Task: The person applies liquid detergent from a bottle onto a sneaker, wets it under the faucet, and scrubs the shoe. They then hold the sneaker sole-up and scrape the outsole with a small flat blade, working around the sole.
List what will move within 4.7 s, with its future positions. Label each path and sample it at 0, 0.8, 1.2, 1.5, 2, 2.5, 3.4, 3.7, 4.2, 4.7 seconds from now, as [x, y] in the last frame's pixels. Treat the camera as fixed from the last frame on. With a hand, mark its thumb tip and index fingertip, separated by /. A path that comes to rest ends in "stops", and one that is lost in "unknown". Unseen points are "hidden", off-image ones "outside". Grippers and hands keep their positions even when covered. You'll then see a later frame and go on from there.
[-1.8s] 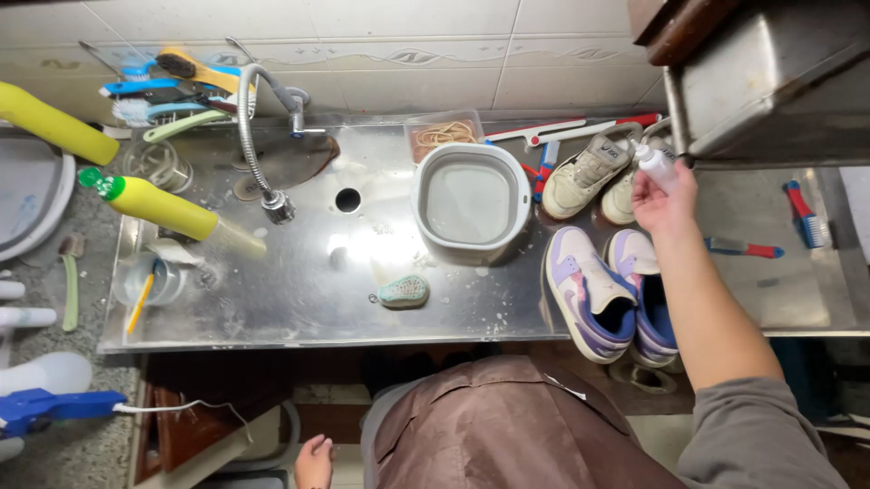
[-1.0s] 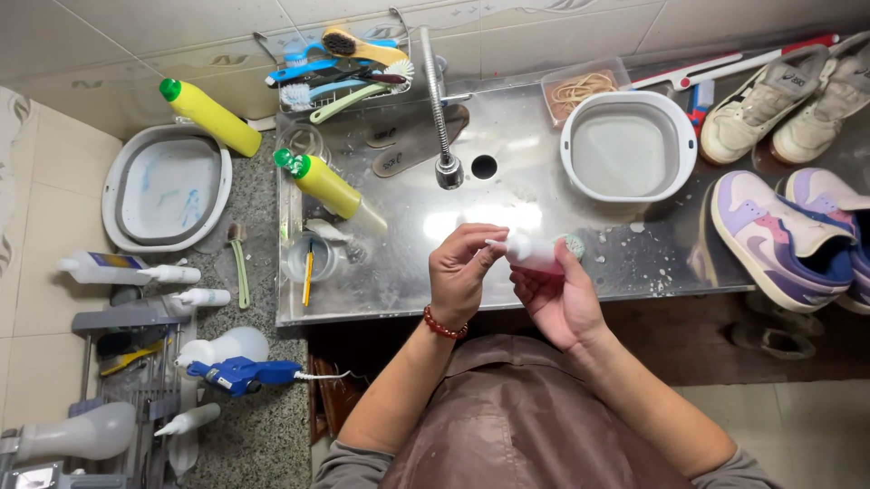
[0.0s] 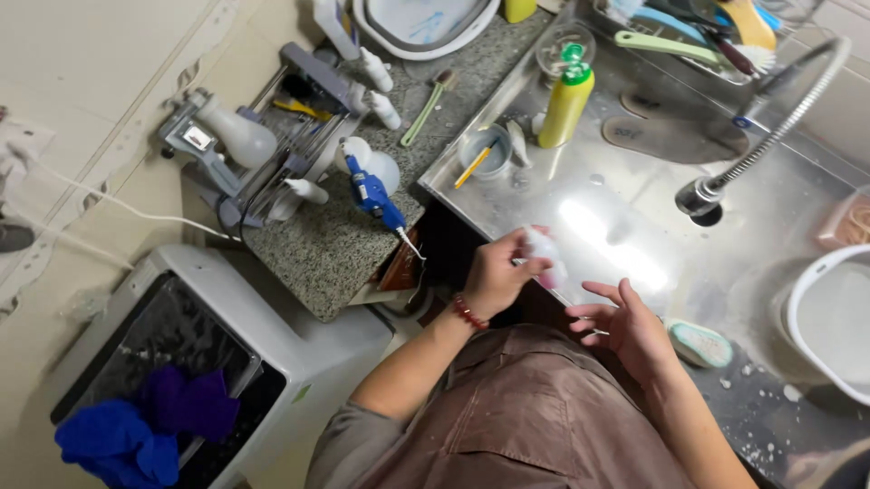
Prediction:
small white squeeze bottle: [544, 257] [319, 220] [311, 224] [318, 227] [333, 215] stops
white scrub brush with teal bristles: [700, 344] [700, 344] [700, 344] [700, 344] [700, 344] [700, 344] [700, 344] [700, 344] [668, 297] [637, 252]
left hand: [548, 260]/[546, 235] [318, 230]/[311, 205] [319, 238]/[308, 215] [330, 235]/[293, 211] [461, 233]/[460, 225] [668, 206]/[668, 214] [672, 230]/[673, 235] [682, 240]/[675, 248] [649, 208]/[648, 230] [631, 231]/[636, 237]
right hand: [625, 281]/[582, 286] [640, 291]/[619, 292] [642, 292]/[621, 292] [735, 229]/[720, 226] [798, 134]/[770, 127] [667, 208]/[645, 203] [673, 216]/[671, 212] [671, 238]/[662, 235] [679, 316]/[715, 298] [640, 267]/[671, 247]

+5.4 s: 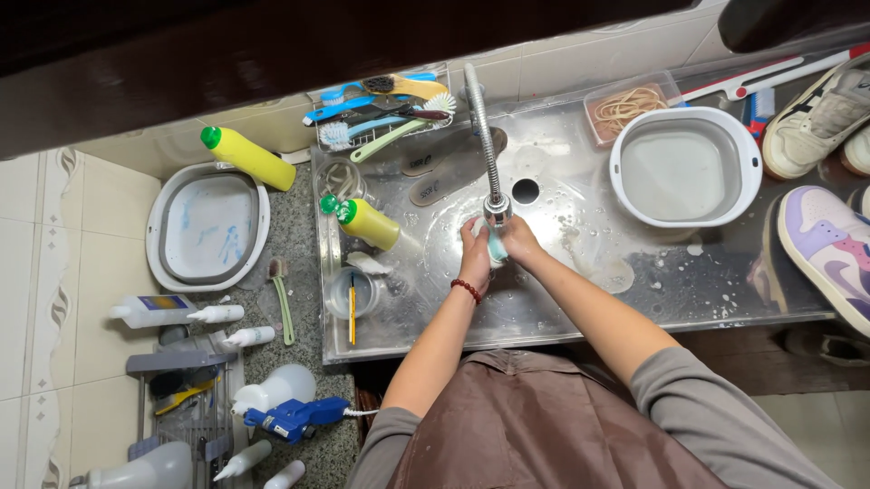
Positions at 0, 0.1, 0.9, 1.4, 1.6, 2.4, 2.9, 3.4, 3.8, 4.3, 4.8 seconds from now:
white scrub brush with teal bristles: [496, 247] [494, 245] [513, 243] [516, 243] [515, 241] [519, 226] [522, 230] [553, 242] [614, 251] [625, 254] [624, 258]
flexible metal faucet: [485, 140] [485, 140] [485, 140] [485, 140] [485, 140] [485, 140] [485, 140] [485, 140] [488, 149] [437, 149] [437, 150]
left hand: [485, 227]/[480, 216] [484, 225]/[480, 214] [493, 225]/[496, 211] [504, 223]/[504, 211] [500, 214]/[508, 212] [512, 219]/[522, 214] [517, 233]/[518, 239] [488, 232]/[477, 236] [507, 210]/[496, 197] [435, 210]/[429, 200] [433, 211]/[430, 198]
right hand: [491, 228]/[486, 223] [490, 224]/[487, 223] [506, 236]/[512, 211] [532, 215]/[520, 202] [519, 229]/[531, 207] [514, 225]/[528, 203] [524, 215]/[537, 201] [552, 229]/[565, 213] [601, 260]/[620, 232] [613, 265]/[632, 237] [613, 269]/[633, 242]

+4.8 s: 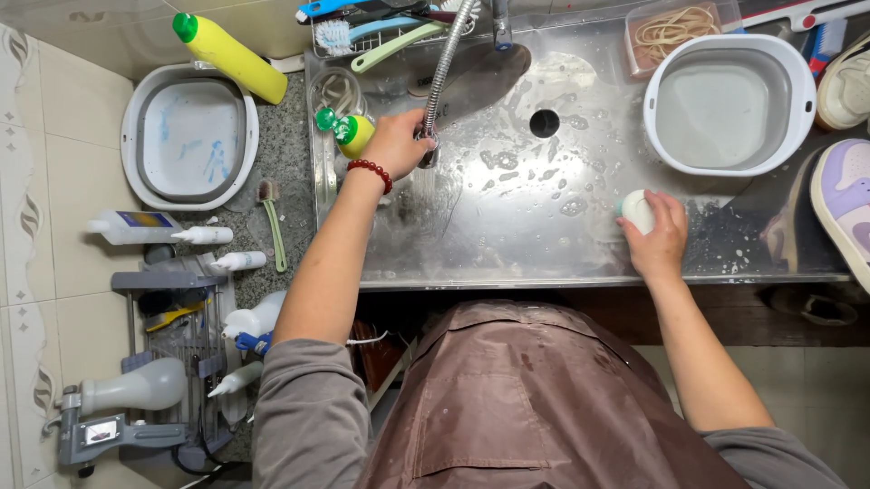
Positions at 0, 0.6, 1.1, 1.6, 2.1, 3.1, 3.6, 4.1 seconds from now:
white scrub brush with teal bristles: [636, 212] [653, 213] [682, 217] [746, 241] [756, 247] [730, 248] [703, 233] [630, 218]
flexible metal faucet: [443, 68] [457, 83] [500, 88] [559, 67] [545, 76] [569, 39] [528, 60] [535, 91]
left hand: [433, 142]/[430, 126] [450, 165]/[446, 155] [512, 169]/[506, 161] [598, 148]/[583, 145] [567, 162]/[554, 153] [598, 124]/[593, 113] [540, 143]/[539, 133] [549, 147]/[545, 134]
right hand: [620, 222]/[647, 195] [635, 222]/[665, 195] [662, 223]/[699, 200] [721, 240]/[770, 226] [731, 245]/[783, 232] [704, 249]/[750, 233] [678, 237]/[721, 217] [614, 237]/[626, 201]

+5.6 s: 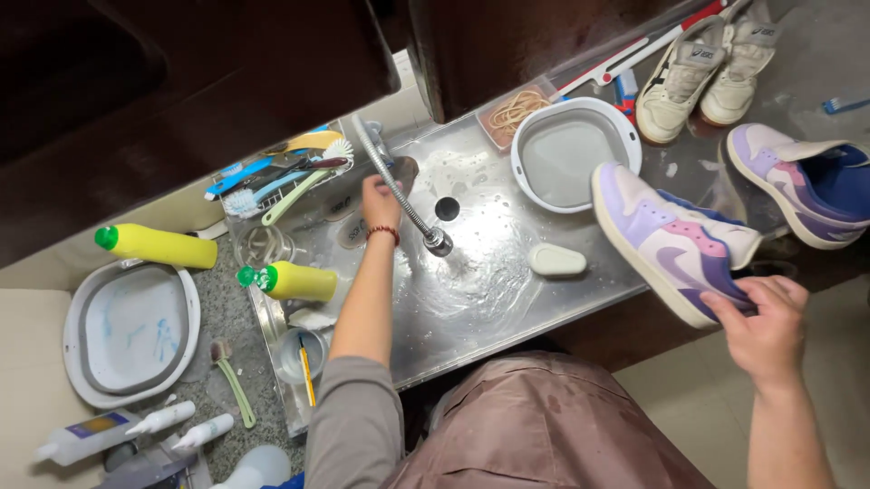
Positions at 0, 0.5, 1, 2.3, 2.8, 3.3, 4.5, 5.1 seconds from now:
purple, pink and white sneaker: [676, 247] [556, 256] [484, 264] [428, 311] [395, 286] [406, 290] [458, 284] [456, 278]
left hand: [398, 184]/[384, 180] [396, 160]/[394, 144] [473, 316]/[474, 279] [439, 323]/[399, 296] [411, 338]/[418, 307] [374, 315]/[412, 263] [456, 336]/[433, 273] [457, 329]/[425, 273]
right hand: [711, 298]/[732, 293] [604, 316]/[615, 309] [540, 315]/[547, 308] [544, 277]/[535, 272] [535, 287]/[521, 256] [539, 295]/[530, 282] [483, 299]/[472, 307] [487, 301]/[480, 303]

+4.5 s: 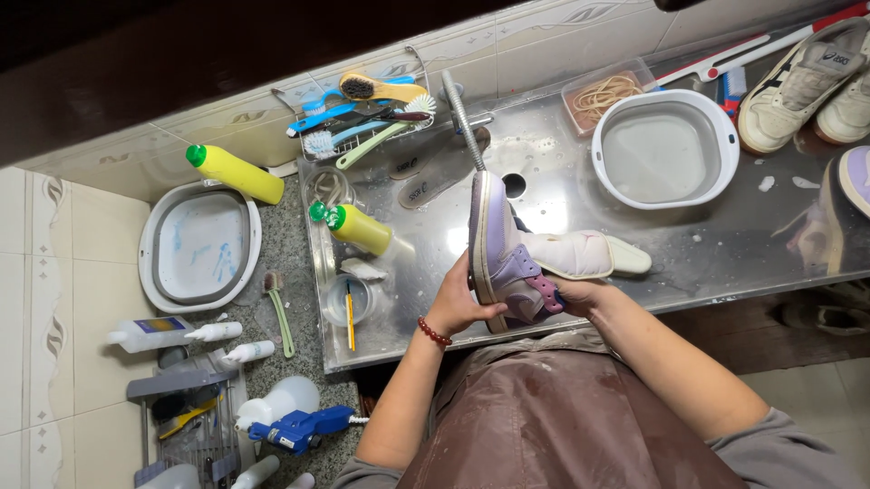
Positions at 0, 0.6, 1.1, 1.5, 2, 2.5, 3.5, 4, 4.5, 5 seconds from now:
purple, pink and white sneaker: [514, 255] [511, 249] [513, 257] [515, 261] [489, 248] [481, 255] [479, 275] [466, 277] [447, 260] [465, 273]
left hand: [505, 307]/[490, 241] [507, 300]/[482, 238] [511, 308]/[485, 241] [512, 316]/[488, 243] [483, 291]/[480, 250] [440, 269]/[473, 252] [436, 287]/[475, 274] [429, 294]/[461, 277] [466, 313]/[414, 265] [464, 323]/[423, 272]
right hand: [529, 275]/[515, 281] [530, 277]/[522, 278] [533, 277]/[524, 290] [528, 288]/[519, 289] [508, 283]/[502, 262] [520, 257]/[510, 230] [532, 256]/[523, 230] [573, 265]/[561, 284] [537, 296]/[532, 281] [535, 309]/[533, 290]

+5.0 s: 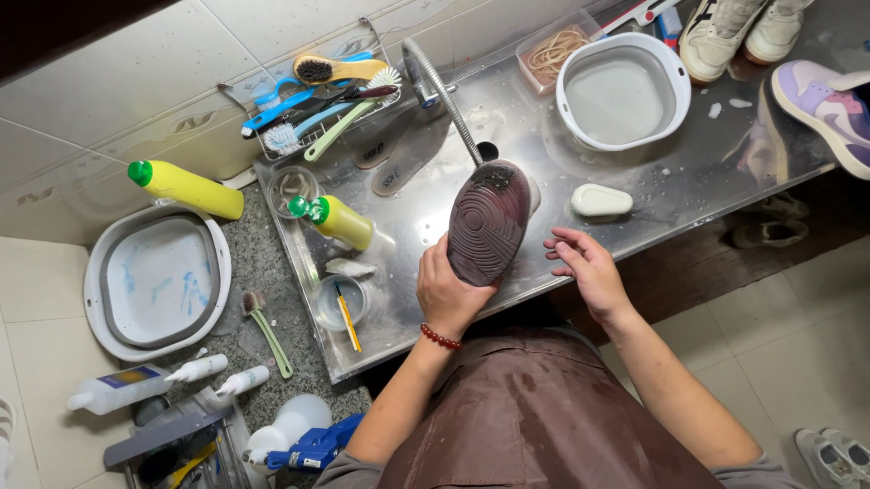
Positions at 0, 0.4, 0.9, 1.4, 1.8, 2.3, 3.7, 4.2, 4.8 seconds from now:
purple, pink and white sneaker: [489, 224] [498, 241] [523, 256] [444, 217] [437, 222] [454, 237] [459, 247] [442, 254] [460, 249]
purple, pink and white sneaker: [825, 113] [825, 113] [825, 113] outside [849, 91] [739, 115] [748, 168] [744, 160] [744, 160]
left hand: [497, 276]/[448, 231] [489, 283]/[458, 236] [488, 303]/[482, 241] [447, 262]/[436, 221] [437, 248]/[436, 228] [445, 257]/[446, 245] [471, 283]/[454, 252] [465, 282]/[430, 258] [462, 248]/[448, 257]
right hand: [561, 247]/[552, 232] [577, 247]/[570, 223] [586, 246]/[575, 221] [843, 124]/outside [845, 154]/outside [769, 195]/[798, 191] [763, 211]/[786, 205] [556, 121]/[550, 114] [450, 75]/[438, 85]

